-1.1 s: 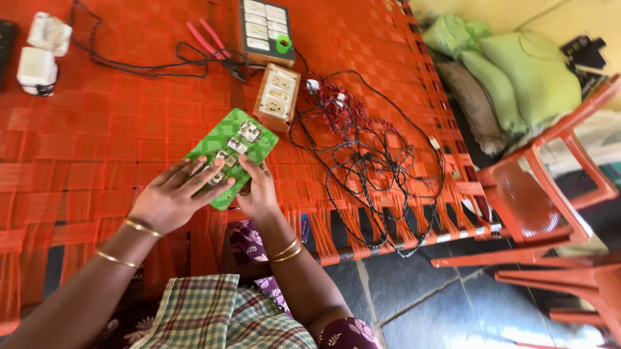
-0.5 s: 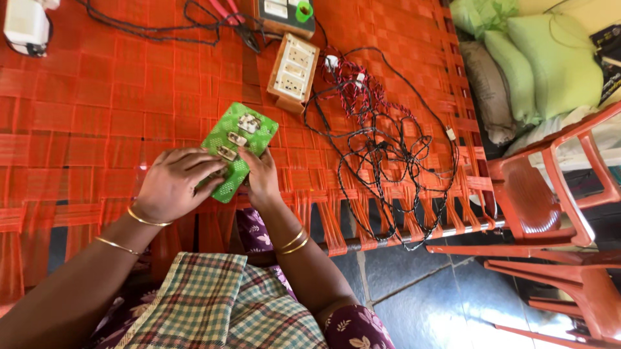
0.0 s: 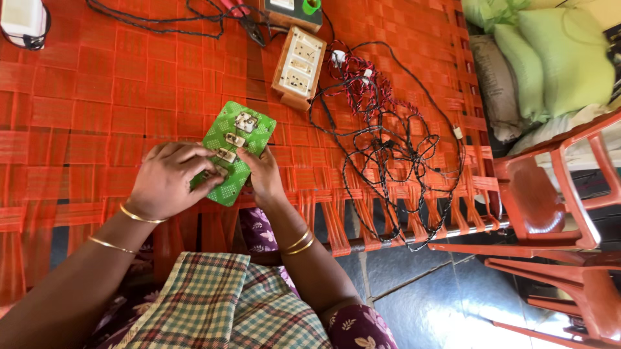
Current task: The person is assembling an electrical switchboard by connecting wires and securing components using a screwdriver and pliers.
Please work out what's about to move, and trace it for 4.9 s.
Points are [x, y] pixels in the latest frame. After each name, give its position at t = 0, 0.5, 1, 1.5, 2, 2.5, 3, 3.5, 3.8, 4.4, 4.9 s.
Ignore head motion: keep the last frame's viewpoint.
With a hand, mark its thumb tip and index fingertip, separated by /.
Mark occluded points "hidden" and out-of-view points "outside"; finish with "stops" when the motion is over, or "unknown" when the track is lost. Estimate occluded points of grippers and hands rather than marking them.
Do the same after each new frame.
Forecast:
green switchboard panel: [233, 152] [232, 154] [216, 164] [154, 106] [134, 98] [161, 85] [193, 93] [199, 99] [198, 98] [197, 98] [164, 84]
small screwdriver: hidden hidden hidden [264, 84] [227, 122] [248, 117] [244, 115] [246, 120] [244, 121] [240, 120] [249, 116]
left hand: [219, 182]/[205, 171] [219, 183]/[211, 178] [197, 158]/[165, 115] [181, 141]/[194, 135] [189, 139]/[186, 131] [202, 121]/[203, 118] [218, 126]/[220, 116] [219, 130]/[220, 121] [217, 129]/[220, 119] [218, 131]/[219, 123] [203, 122]/[204, 115]
right hand: [241, 148]/[240, 140] [240, 149]/[240, 140] [234, 153]/[225, 144] [250, 92]/[246, 87] [216, 130]/[214, 124] [233, 120]/[233, 116] [229, 115]/[228, 117] [230, 122]/[232, 118] [228, 123]/[232, 114] [228, 119]/[236, 121] [233, 119]/[235, 114]

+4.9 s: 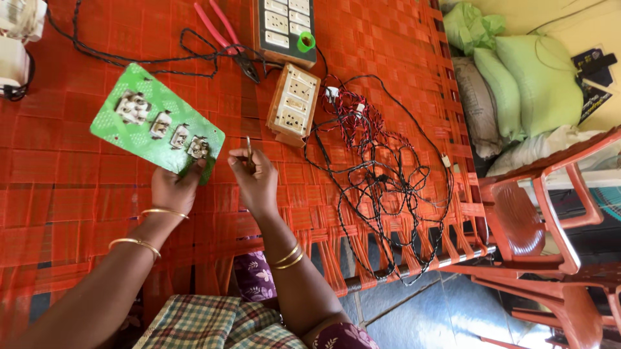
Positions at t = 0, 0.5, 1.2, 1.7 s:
green switchboard panel: [158, 124] [191, 132] [200, 139] [118, 114]
small screwdriver: [249, 154] [247, 159] [238, 154] [220, 159]
left hand: [200, 162]/[201, 154] [217, 171]/[218, 162] [219, 175]/[221, 166] [163, 145]/[159, 133]
right hand: [232, 158]/[234, 153] [228, 160]/[234, 154] [233, 161]/[239, 165] [219, 178]/[216, 148]

